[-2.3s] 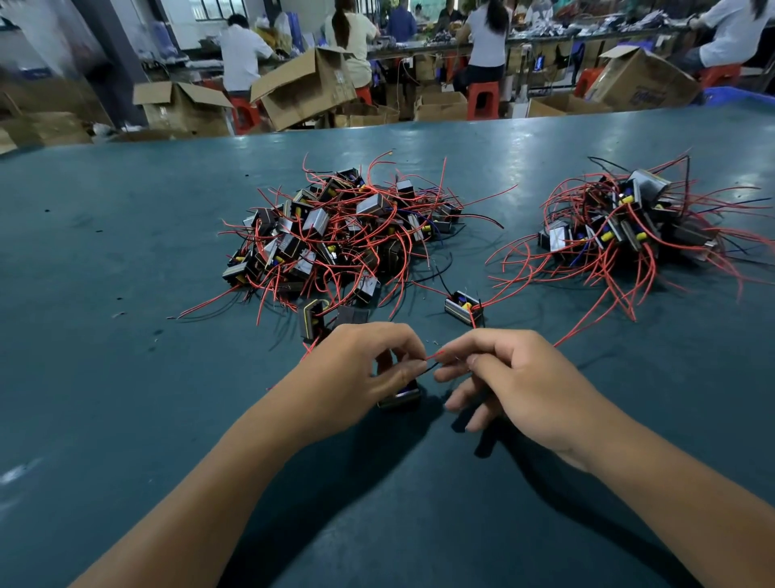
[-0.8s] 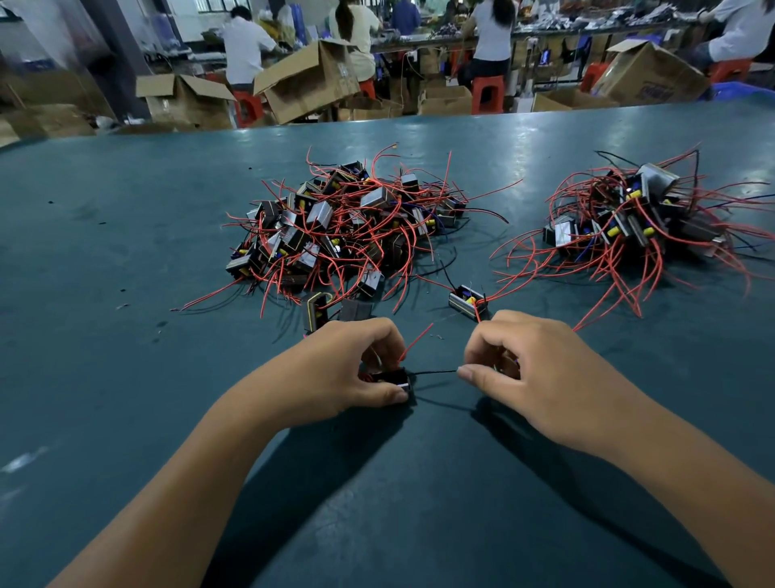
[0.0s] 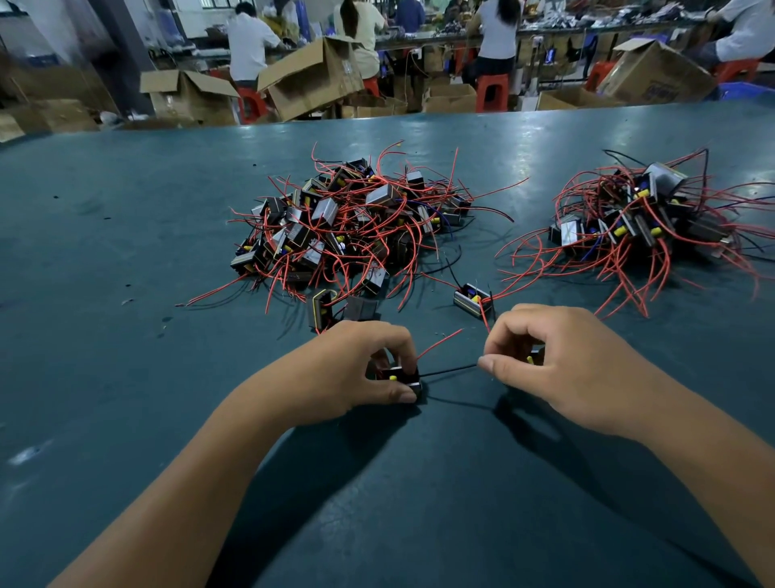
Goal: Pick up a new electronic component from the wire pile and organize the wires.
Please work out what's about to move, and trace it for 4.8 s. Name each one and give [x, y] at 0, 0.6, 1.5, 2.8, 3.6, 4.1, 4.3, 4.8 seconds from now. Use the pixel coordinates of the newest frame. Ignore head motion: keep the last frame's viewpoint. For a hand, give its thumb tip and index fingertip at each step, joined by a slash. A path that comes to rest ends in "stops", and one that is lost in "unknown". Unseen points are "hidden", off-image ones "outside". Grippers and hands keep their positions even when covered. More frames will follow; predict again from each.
black component with red and black wires: [397, 382] [369, 364] [375, 353] [373, 366] [420, 354] [426, 356] [421, 354] [382, 366]
black component with red and black wires: [533, 355] [533, 355] [536, 357] [511, 349] [505, 363] stops
left hand: [417, 395]/[410, 373] [388, 377]/[386, 354] [404, 363]/[393, 357] [358, 284]/[363, 280] [438, 380]/[414, 350] [446, 381]/[422, 355] [440, 375]/[417, 353] [391, 375]/[386, 353]
right hand: [479, 361]/[496, 369] [522, 342]/[512, 327] [498, 359]/[516, 363] [492, 363]/[498, 339] [499, 306]/[496, 271] [485, 319]/[478, 323] [476, 331]/[476, 333] [504, 376]/[492, 339]

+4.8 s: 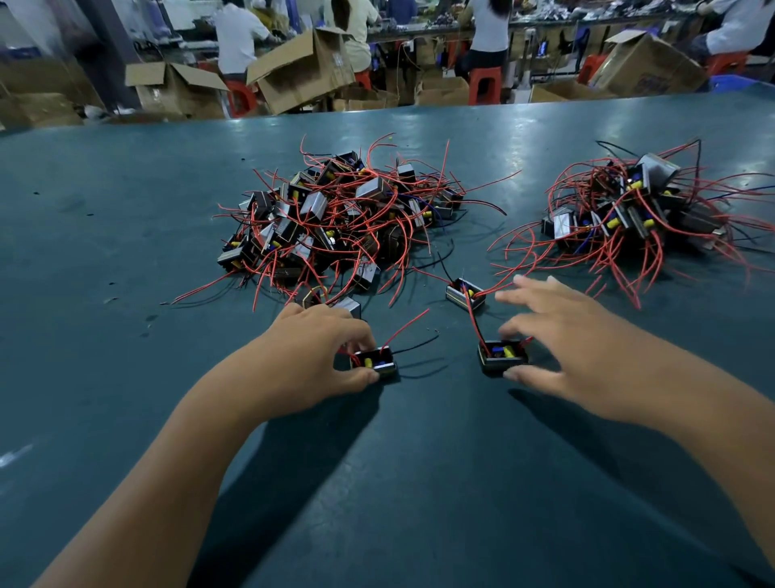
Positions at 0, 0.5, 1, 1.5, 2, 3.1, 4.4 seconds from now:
black component with red and black wires: [373, 363] [378, 359] [388, 354] [388, 354] [388, 354] hidden [405, 348]
black component with red and black wires: [503, 356] [482, 339] [485, 333] [478, 348] [487, 368] [496, 365] [508, 352]
left hand: [382, 372]/[377, 350] [443, 332]/[432, 342] [447, 353]/[451, 348] [436, 337]/[428, 334] [436, 367]/[436, 369] [439, 359]/[452, 347] [424, 352]/[431, 346]
right hand: [497, 371]/[485, 334] [483, 337]/[487, 322] [486, 333]/[487, 316] [479, 361]/[472, 338] [478, 372]/[477, 354] [446, 364]/[435, 339] [463, 335]/[457, 337]

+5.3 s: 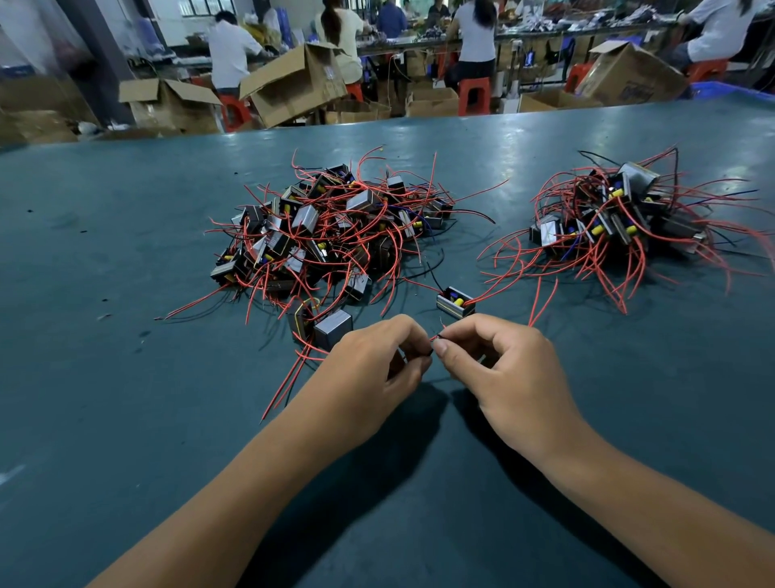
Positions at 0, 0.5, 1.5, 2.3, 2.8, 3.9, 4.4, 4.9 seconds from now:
black component with red and black wires: [397, 361] [396, 364] [394, 369] [394, 381] [394, 380] [405, 382] stops
black component with red and black wires: [484, 359] [481, 364] [482, 367] [482, 374] [482, 373] [486, 372] [486, 375] hidden
left hand: [421, 359]/[423, 355] [433, 336]/[423, 343] [427, 341]/[420, 346] [413, 349]/[419, 329] [421, 345]/[419, 343] [403, 350]/[417, 337] [428, 345]/[419, 341] [419, 346]/[420, 366]
right hand: [435, 342]/[437, 349] [435, 351]/[435, 360] [432, 349]/[440, 360] [435, 359]/[433, 362] stops

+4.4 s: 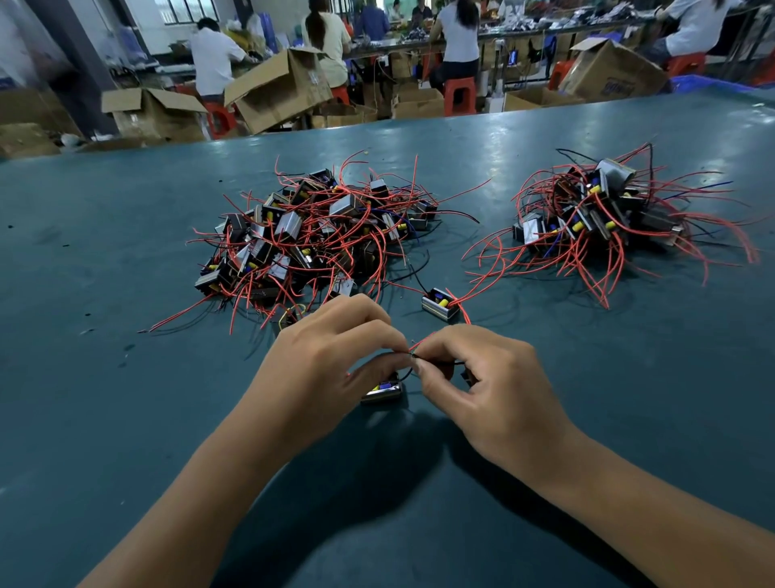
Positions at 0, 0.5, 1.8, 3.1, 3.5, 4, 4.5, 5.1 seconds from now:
black component with red and black wires: [383, 388] [384, 385] [384, 388] [385, 373] [381, 360] [387, 380] [389, 390] [392, 395]
black component with red and black wires: [469, 376] hidden [470, 377] [480, 402] [463, 391] [459, 393] hidden hidden
left hand: [410, 348]/[402, 344] [402, 349]/[403, 369] [404, 350]/[403, 348] [414, 362]/[415, 343] [404, 354]/[404, 343] [417, 350]/[404, 342] [412, 338]/[410, 347] [415, 341]/[420, 347]
right hand: [420, 359]/[417, 363] [418, 359]/[416, 361] [418, 357]/[419, 365] [429, 382]/[442, 364] [433, 376]/[423, 354] [438, 339]/[435, 335] [428, 344]/[422, 341] [419, 338]/[419, 341]

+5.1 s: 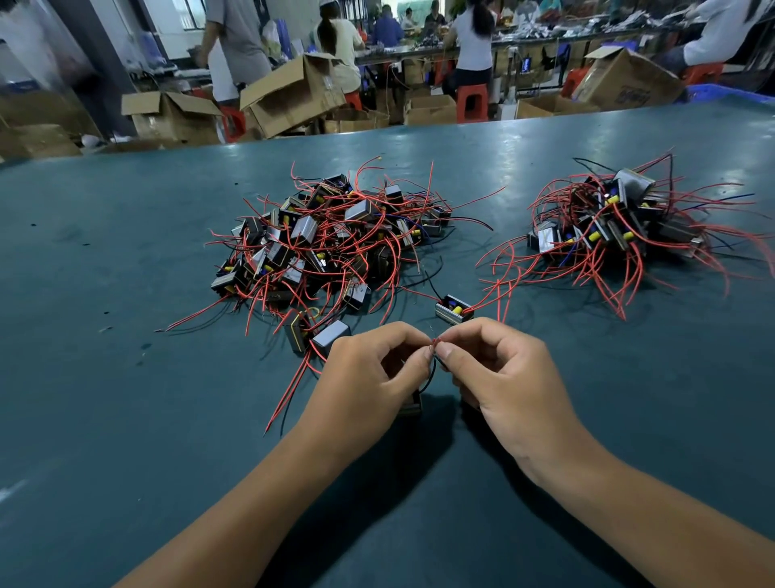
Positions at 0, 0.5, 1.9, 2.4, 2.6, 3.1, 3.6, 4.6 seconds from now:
left hand: [430, 348]/[435, 355] [427, 356]/[434, 358] [435, 342]/[433, 339] [439, 348]/[416, 358] [427, 352]/[412, 362] [419, 342]/[414, 362] [415, 371]/[421, 357] [396, 366]/[416, 364]
right hand: [435, 346]/[435, 349] [435, 348]/[440, 349] [430, 351]/[438, 362] [436, 376]/[428, 375] [429, 378]/[422, 377] [431, 370]/[433, 374] [427, 376]/[430, 380] [426, 365]/[431, 374]

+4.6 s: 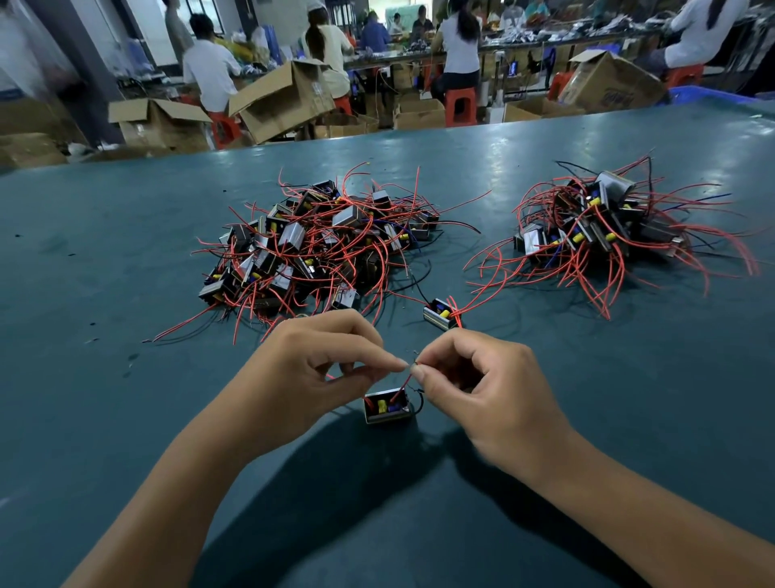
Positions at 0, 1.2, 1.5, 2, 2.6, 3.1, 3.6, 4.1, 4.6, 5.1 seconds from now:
black component with red and black wires: [387, 406] [388, 408] [387, 409] [387, 407] [388, 408] [388, 406] [387, 408] [377, 396] [386, 385] [377, 388]
black component with red and black wires: hidden hidden hidden hidden hidden hidden hidden hidden [473, 408] [477, 388]
left hand: [383, 371]/[403, 368] [398, 360]/[404, 362] [408, 365]/[400, 366] [412, 358]/[402, 377] [405, 360]/[395, 382] [400, 350]/[403, 376] [413, 365]/[412, 377] [397, 362]/[392, 371] [420, 391]/[411, 378] [412, 393]/[403, 391]
right hand: [413, 369]/[418, 377] [412, 381]/[412, 384] [410, 379]/[415, 384] [413, 372]/[413, 376] [413, 375]/[415, 381] [418, 368]/[420, 372] [421, 364]/[424, 371] [428, 356]/[431, 367] [431, 369]/[438, 362] [431, 374]/[440, 371]

